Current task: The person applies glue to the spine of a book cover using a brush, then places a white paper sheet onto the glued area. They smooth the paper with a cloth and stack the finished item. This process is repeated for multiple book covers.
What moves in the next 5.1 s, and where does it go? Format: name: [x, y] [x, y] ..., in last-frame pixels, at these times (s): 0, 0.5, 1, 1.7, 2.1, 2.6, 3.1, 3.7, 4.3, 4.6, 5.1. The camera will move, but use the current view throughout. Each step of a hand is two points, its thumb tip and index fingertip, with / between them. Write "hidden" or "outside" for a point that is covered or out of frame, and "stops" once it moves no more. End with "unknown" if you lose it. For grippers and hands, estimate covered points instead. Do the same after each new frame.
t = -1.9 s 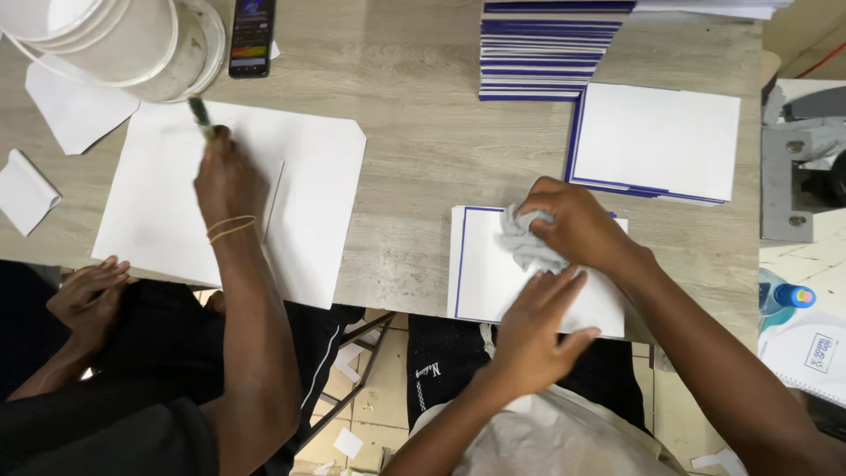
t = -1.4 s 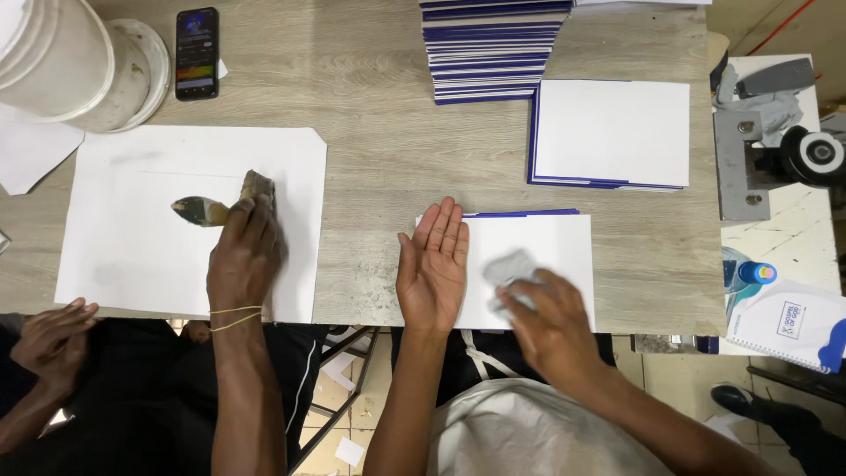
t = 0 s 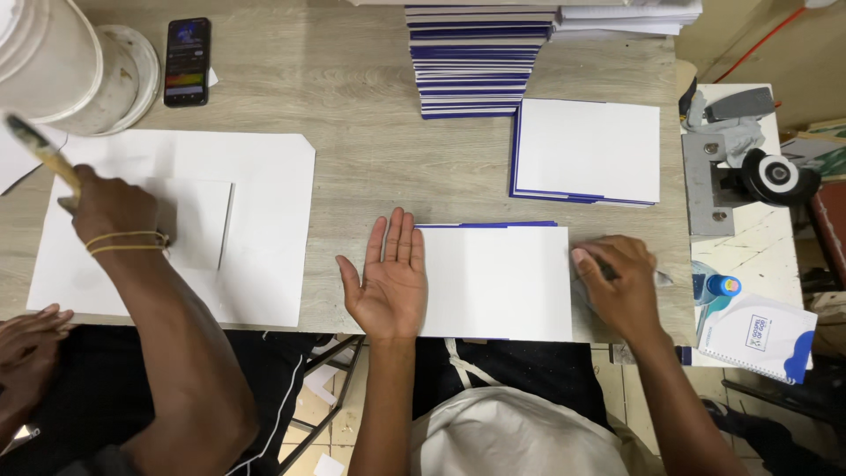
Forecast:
grey cloth: [603, 268] [626, 279] [657, 293] stops
blue and white book cover: [492, 282] [532, 264] [606, 138] [600, 148] [594, 151] [639, 143] [628, 150] [584, 150] [587, 153] stops
stack of paper-lined book covers: [586, 152] [586, 152] [586, 152] [586, 152] [595, 160] [644, 128] [632, 138] [584, 154] stops
left hand: [337, 258]/[380, 219] [332, 260]/[370, 223] [481, 155]/[493, 153] [534, 122]/[516, 127] [546, 115]/[511, 130] [566, 113]/[565, 89] [558, 137]/[550, 121] [541, 125]/[519, 124] [536, 134]/[515, 140] [601, 143]/[583, 108] [601, 145]/[581, 109]
right hand: [579, 251]/[579, 248] [620, 244]/[629, 208] [677, 171]/[673, 161] [672, 176]/[661, 184] [632, 151]/[657, 126] [667, 154]/[686, 128] [655, 164]/[697, 135] [627, 145]/[658, 117] [603, 109]/[590, 151] [644, 95]/[618, 144] [658, 96]/[649, 138]

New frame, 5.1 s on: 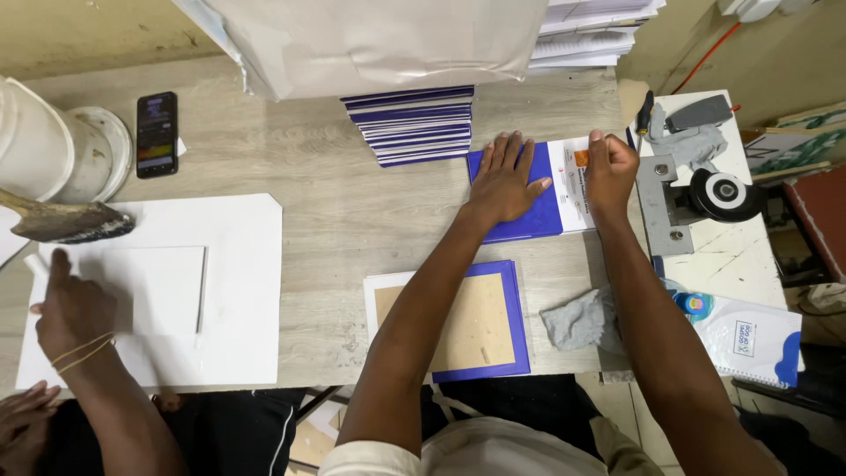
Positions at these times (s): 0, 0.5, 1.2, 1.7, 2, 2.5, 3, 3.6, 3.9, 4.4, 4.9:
white paper sheet: hidden hidden [322, 233] [338, 251] [399, 386] [444, 379] [445, 333] [443, 344] [447, 362] [456, 369] [463, 375]
blue and white book cover: [447, 323] [447, 323] [447, 323] [447, 323] [447, 323] [447, 323] [447, 322] [446, 326] [447, 347] [456, 356] [463, 363]
left hand: [551, 178]/[530, 144] [352, 303]/[354, 274] [302, 219]/[286, 214] [313, 244]/[309, 245] [372, 354]/[368, 352] [363, 370]/[353, 380] [371, 314]/[354, 297] [372, 324]/[367, 306] [359, 337]/[346, 299] [362, 346]/[367, 323] [362, 350]/[371, 329]
right hand: [597, 129]/[595, 168] [532, 263]/[524, 248] [535, 287]/[520, 275] [529, 293]/[529, 283] [457, 335]/[452, 322] [527, 372]/[522, 374] [511, 289]/[521, 277] [510, 298]/[525, 278] [526, 298]/[536, 313] [544, 297]/[556, 322] [553, 300]/[562, 318]

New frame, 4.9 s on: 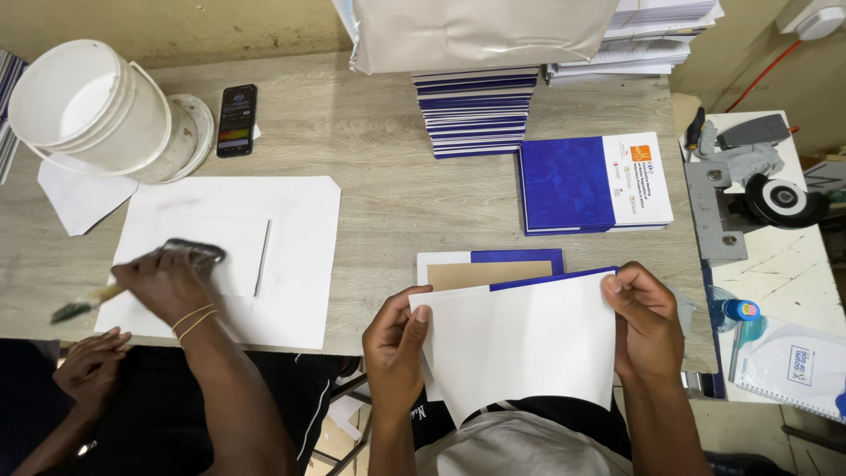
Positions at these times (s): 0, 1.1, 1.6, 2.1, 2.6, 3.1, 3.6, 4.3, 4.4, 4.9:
grey cloth: [685, 312] [685, 312] [685, 312] [685, 312] [685, 312] [685, 312] [685, 312] [578, 293] [572, 269] [574, 294]
white paper sheet: [516, 344] [508, 358] [522, 359] [522, 355] [516, 353] [486, 272] [506, 291] [503, 305] stops
blue and white book cover: [516, 335] [509, 349] [521, 351] [519, 348] [514, 347] [487, 271] [507, 291] [503, 304] stops
left hand: [424, 309]/[431, 292] [403, 321]/[418, 310] [418, 324]/[433, 311] [431, 327]/[441, 312] [411, 314]/[417, 354] [417, 305]/[418, 284] [433, 335]/[429, 304] [580, 385]/[530, 301] [573, 375]/[530, 302] [571, 364]/[531, 303]
right hand: [607, 283]/[616, 300] [621, 295]/[608, 320] [629, 289]/[620, 317] [622, 278]/[628, 323] [613, 280]/[620, 322] [581, 309]/[582, 347] [592, 325]/[588, 351] [565, 315]/[573, 313] [565, 285]/[574, 283] [574, 307]/[578, 301]

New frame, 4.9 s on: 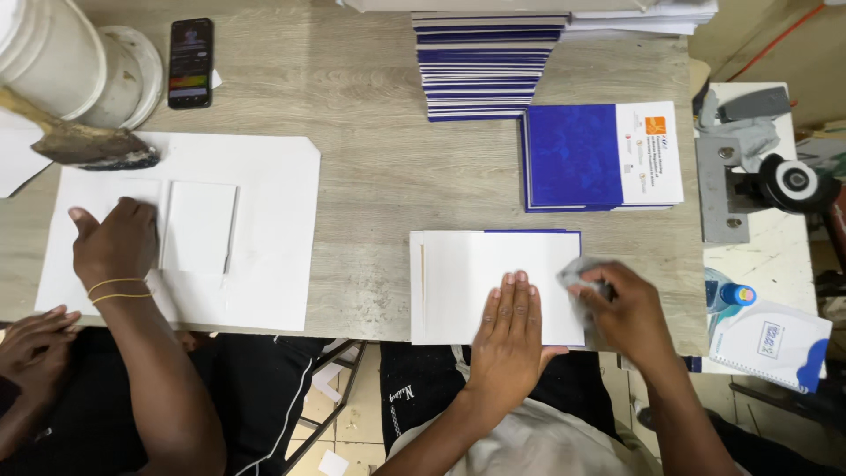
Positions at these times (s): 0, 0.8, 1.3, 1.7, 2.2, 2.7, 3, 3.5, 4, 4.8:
grey cloth: [584, 283] [419, 233] [434, 308] [539, 229] [583, 270] [579, 246] [589, 316] [607, 277] stops
white paper sheet: [502, 288] [503, 288] [508, 287] [500, 288] [504, 289] [505, 289] [502, 289] [504, 290] [497, 292] [604, 157]
blue and white book cover: [504, 288] [504, 287] [509, 287] [501, 288] [505, 289] [507, 289] [503, 289] [505, 290] [498, 292] [604, 156]
left hand: [570, 350]/[533, 288] [545, 333]/[539, 306] [548, 336]/[538, 307] [567, 343]/[513, 294] [422, 286]/[457, 259] [384, 252]/[436, 225] [373, 256]/[430, 224] [355, 272]/[390, 230] [459, 274]/[408, 242] [422, 235]/[403, 202]
right hand: [575, 291]/[579, 285] [425, 249]/[422, 246] [438, 337]/[431, 334] [538, 243]/[537, 239] [574, 278]/[575, 260] [550, 245]/[555, 229] [572, 333]/[571, 323] [642, 268]/[625, 283] [572, 271]/[580, 259] [679, 159]/[696, 136]

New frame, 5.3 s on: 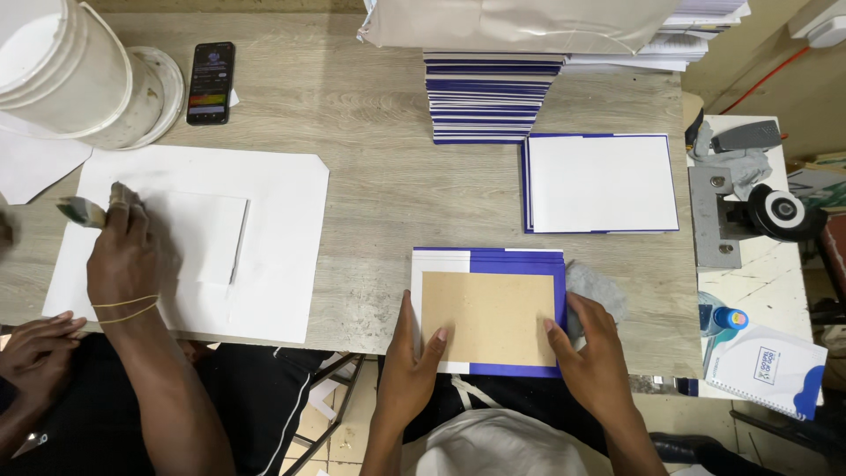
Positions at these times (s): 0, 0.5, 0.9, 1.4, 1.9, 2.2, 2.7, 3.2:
stack of unlined book covers: [489, 315] [488, 331] [491, 345] [490, 366] [488, 387] [489, 394] [491, 396] [524, 320]
left hand: [442, 328]/[403, 290] [444, 350]/[403, 314] [444, 368]/[404, 331] [444, 391]/[406, 351] [421, 394]/[411, 382] [418, 397]/[408, 366] [420, 408]/[425, 397] [435, 331]/[418, 301]
right hand: [550, 322]/[563, 294] [555, 343]/[564, 311] [560, 360]/[564, 329] [563, 387]/[565, 358] [559, 387]/[564, 361] [560, 390]/[560, 371] [567, 403]/[579, 414] [582, 341]/[583, 318]

